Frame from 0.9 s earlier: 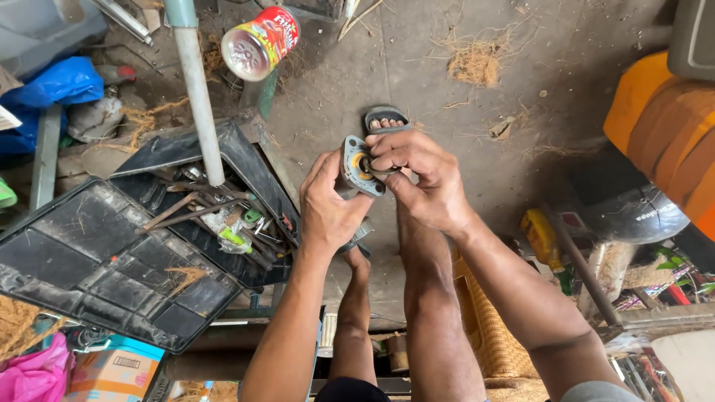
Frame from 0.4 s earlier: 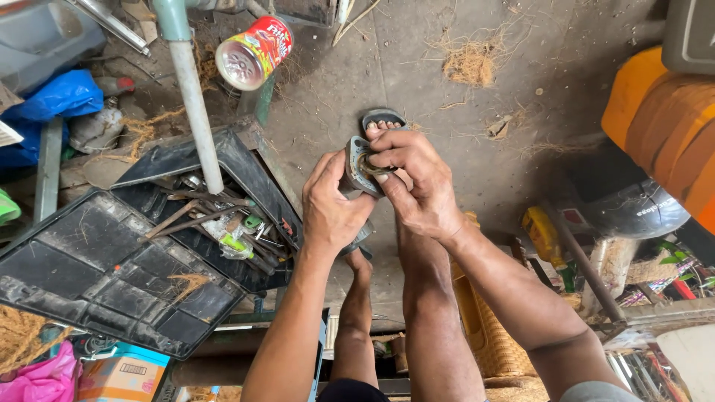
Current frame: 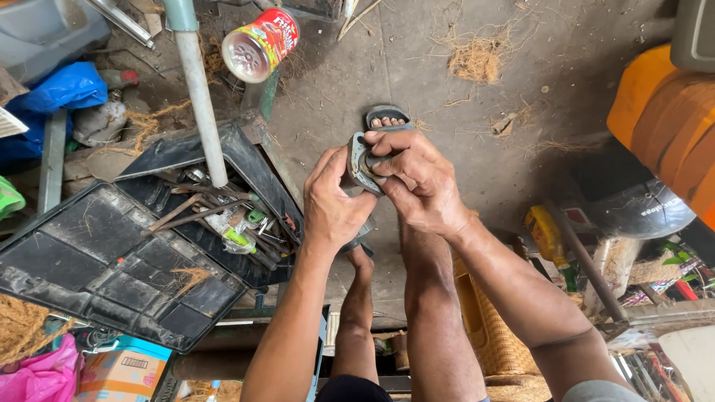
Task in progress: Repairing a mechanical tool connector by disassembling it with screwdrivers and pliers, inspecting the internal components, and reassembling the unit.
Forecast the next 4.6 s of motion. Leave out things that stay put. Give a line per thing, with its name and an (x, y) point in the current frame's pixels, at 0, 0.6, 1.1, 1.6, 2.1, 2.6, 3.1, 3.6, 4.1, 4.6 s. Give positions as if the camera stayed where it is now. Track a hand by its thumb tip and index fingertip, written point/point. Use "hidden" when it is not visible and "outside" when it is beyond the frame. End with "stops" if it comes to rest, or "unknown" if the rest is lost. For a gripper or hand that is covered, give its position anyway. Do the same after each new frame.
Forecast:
gray metal flanged connector housing: (363, 168) (364, 162) (352, 168) (304, 239) (226, 259) (212, 249) (212, 249) (212, 249) (212, 249) hidden
small dark round gasket: (372, 165) (374, 160) (388, 120) hidden hidden hidden hidden hidden hidden hidden
left hand: (373, 177)/(363, 151) (378, 172)/(367, 146) (362, 184)/(341, 154) (324, 242)/(296, 228) (243, 260)/(219, 256) (272, 299)/(236, 286) outside outside outside outside
right hand: (371, 172)/(373, 170) (371, 170)/(374, 167) (400, 113)/(406, 107) outside (434, 203)/(444, 208) (440, 287)/(440, 285) outside outside outside outside

